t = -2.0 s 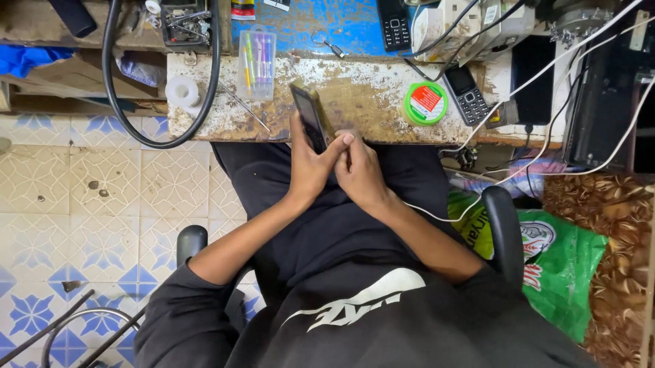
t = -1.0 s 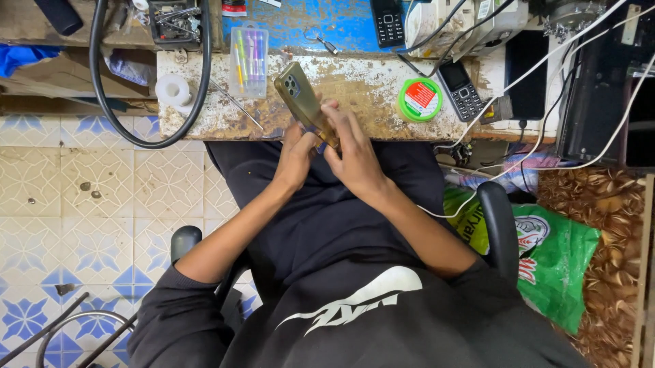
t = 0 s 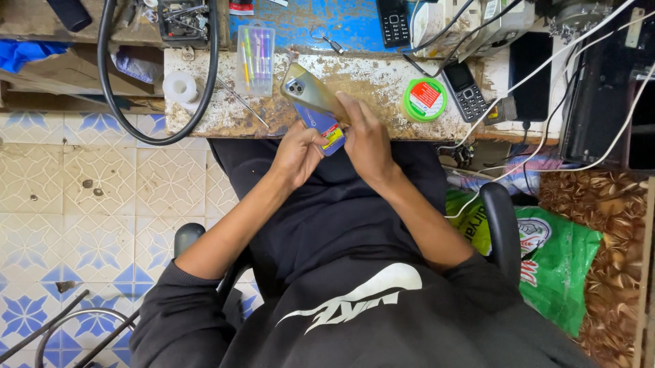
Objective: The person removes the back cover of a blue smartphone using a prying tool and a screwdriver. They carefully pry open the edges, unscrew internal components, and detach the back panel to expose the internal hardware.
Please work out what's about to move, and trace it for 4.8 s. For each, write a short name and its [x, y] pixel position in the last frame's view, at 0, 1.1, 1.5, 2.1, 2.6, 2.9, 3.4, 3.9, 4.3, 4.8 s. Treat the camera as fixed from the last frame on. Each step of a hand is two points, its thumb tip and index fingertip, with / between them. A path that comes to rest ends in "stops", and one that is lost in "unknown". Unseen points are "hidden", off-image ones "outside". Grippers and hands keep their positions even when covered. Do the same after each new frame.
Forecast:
blue mobile phone: [315, 117] [290, 105] [296, 117] [297, 116] [288, 126] [288, 126] [296, 131] [302, 134] [297, 134] [293, 134]
small phone cover piece with red and yellow sticker: [332, 139] [301, 137] [301, 142] [300, 150] [299, 159] [301, 158] [304, 162] [307, 171] stops
left hand: [327, 142]/[335, 112] [265, 100]/[314, 87] [297, 111]/[296, 110] [303, 112]/[306, 89] [258, 108]/[308, 115] [261, 109]/[308, 113] [266, 117]/[313, 113] [273, 126]/[323, 125] [267, 123]/[318, 124] [259, 122]/[316, 124]
right hand: [354, 122]/[337, 92] [345, 111]/[340, 94] [317, 159]/[316, 142] [309, 158]/[315, 139] [303, 167]/[306, 168] [302, 169]/[309, 168] [307, 170]/[309, 169] [307, 164]/[310, 165] [304, 172]/[313, 174] [301, 177]/[312, 182]

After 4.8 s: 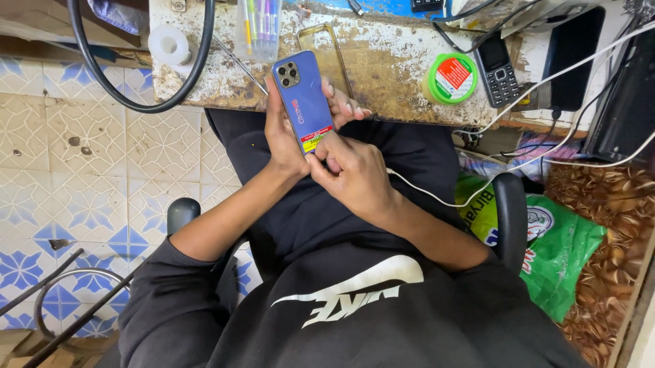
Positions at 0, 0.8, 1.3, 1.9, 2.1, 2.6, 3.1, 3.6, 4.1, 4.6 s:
left hand: [265, 87]/[331, 94] [269, 73]/[332, 88] [273, 74]/[331, 92] [307, 78]/[313, 100] [312, 84]/[321, 110] [322, 94]/[309, 104] [329, 106]/[322, 100] [333, 104]/[320, 95] [339, 103]/[321, 93] [283, 84]/[299, 59]
right hand: [310, 153]/[322, 159] [356, 133]/[356, 133] [352, 135]/[352, 138] [331, 147]/[326, 142] [336, 146]/[322, 143] [333, 149]/[321, 145] [335, 151]/[321, 149] [338, 141]/[329, 150] [338, 133]/[332, 153] [410, 112]/[383, 95]

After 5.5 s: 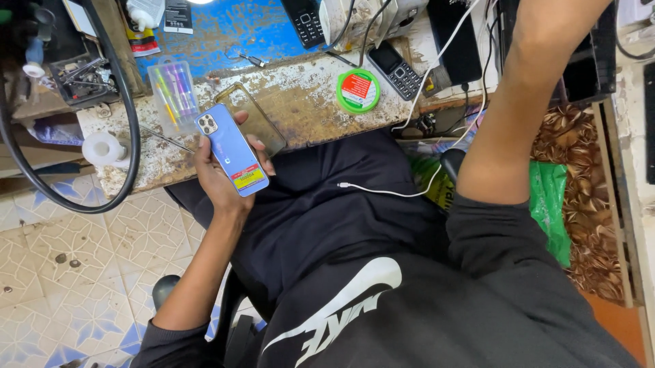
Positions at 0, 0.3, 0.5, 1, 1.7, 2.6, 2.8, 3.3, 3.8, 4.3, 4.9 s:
blue mobile phone: [232, 150] [225, 147] [232, 147] [248, 163] [252, 179] [233, 173] [234, 171] [243, 164] [246, 162] [248, 159] [231, 160]
small phone cover piece with red and yellow sticker: [249, 180] [248, 176] [253, 178] [268, 198] [263, 215] [252, 202] [253, 200] [264, 184] [266, 181] [267, 180] [256, 183]
small thin metal prying blade: hidden hidden hidden [285, 187] [275, 217] [271, 210] [273, 207] [284, 185] [283, 180] stops
left hand: [203, 141]/[242, 113] [191, 140]/[231, 110] [198, 139]/[245, 112] [213, 157]/[269, 142] [219, 164]/[261, 175] [204, 162]/[244, 178] [205, 163]/[245, 176] [228, 158]/[256, 162] [232, 157]/[258, 159] [236, 153]/[259, 153] [218, 153]/[234, 139]

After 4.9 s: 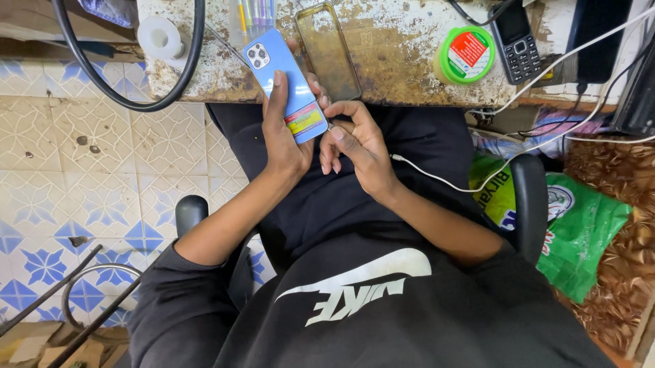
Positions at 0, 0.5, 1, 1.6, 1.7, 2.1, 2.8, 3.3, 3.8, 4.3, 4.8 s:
blue mobile phone: [286, 87] [276, 81] [271, 87] [274, 83] [277, 82] [284, 84] [293, 87] [305, 101] [307, 108] [305, 101] [313, 100]
small phone cover piece with red and yellow sticker: [306, 122] [299, 118] [304, 120] [358, 91] [381, 71] [381, 59] [371, 68] [375, 63] stops
small thin metal prying blade: [331, 126] [329, 123] hidden hidden hidden hidden hidden [334, 130] [327, 139] [343, 122] [348, 118]
left hand: [274, 73]/[294, 62] [271, 74]/[304, 50] [280, 79]/[294, 76] [246, 74]/[301, 71] [244, 75]/[305, 72] [243, 75]/[321, 69] [259, 70]/[333, 51] [285, 75]/[321, 102] [289, 76]/[312, 118] [282, 89]/[303, 91] [296, 97]/[310, 90]
right hand: [338, 130]/[326, 114] [334, 129]/[323, 117] [339, 121]/[329, 116] [364, 99]/[376, 98] [382, 83]/[394, 84] [387, 75]/[381, 67] [390, 83]/[377, 50] [346, 138]/[345, 127] [339, 145]/[335, 138] [350, 130]/[347, 119] [354, 120]/[347, 110]

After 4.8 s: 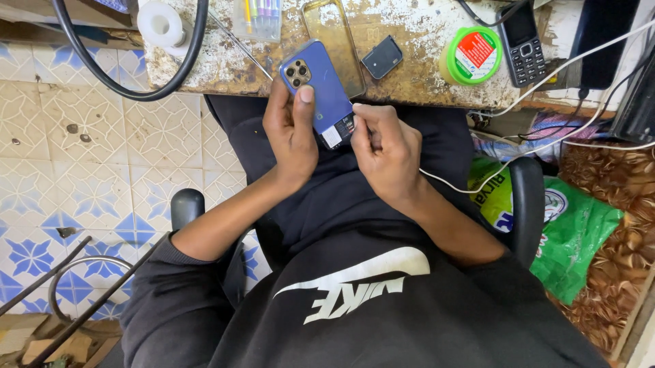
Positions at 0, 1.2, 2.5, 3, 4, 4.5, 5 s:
blue mobile phone: [319, 94] [311, 113] [326, 118] [327, 124] [305, 127] stops
small thin metal prying blade: [354, 114] [354, 144] [370, 133] [385, 129] [323, 160] stops
left hand: [302, 91]/[316, 84] [309, 88]/[325, 99] [312, 91]/[337, 116] [323, 102]/[358, 114] [282, 94]/[313, 107] [281, 91]/[312, 106] [284, 89]/[307, 105]
right hand: [360, 117]/[354, 106] [367, 146]/[352, 131] [385, 144]/[377, 112] [394, 134]/[389, 122] [332, 164]/[326, 157] stops

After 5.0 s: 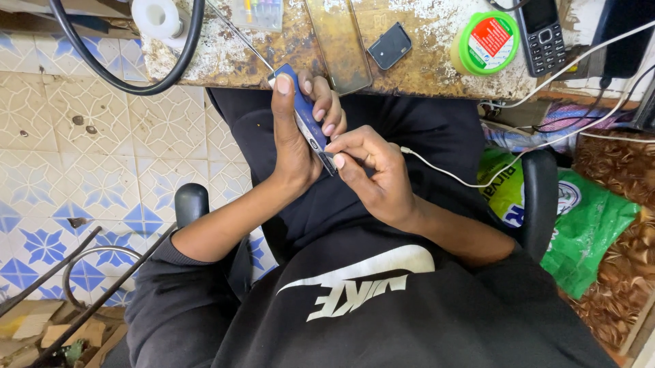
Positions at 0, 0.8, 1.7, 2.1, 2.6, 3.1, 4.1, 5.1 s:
blue mobile phone: [305, 119] [310, 120] [313, 120] [303, 116] [303, 116] [303, 114] [308, 137] [306, 140]
small thin metal prying blade: [326, 154] [331, 150] [324, 153] [327, 150] [328, 150] [325, 154] [354, 152] [348, 142]
left hand: [285, 80]/[310, 97] [275, 68]/[322, 97] [272, 73]/[326, 94] [266, 86]/[313, 90] [266, 87]/[312, 89] [263, 88]/[315, 89] [276, 113]/[327, 111] [284, 129]/[322, 116]
right hand: [338, 157]/[331, 150] [343, 156]/[338, 145] [332, 151]/[331, 151] [329, 152]/[338, 147] [332, 152]/[340, 152] [329, 157]/[337, 154] [363, 157]/[363, 155] [353, 152]/[354, 142]

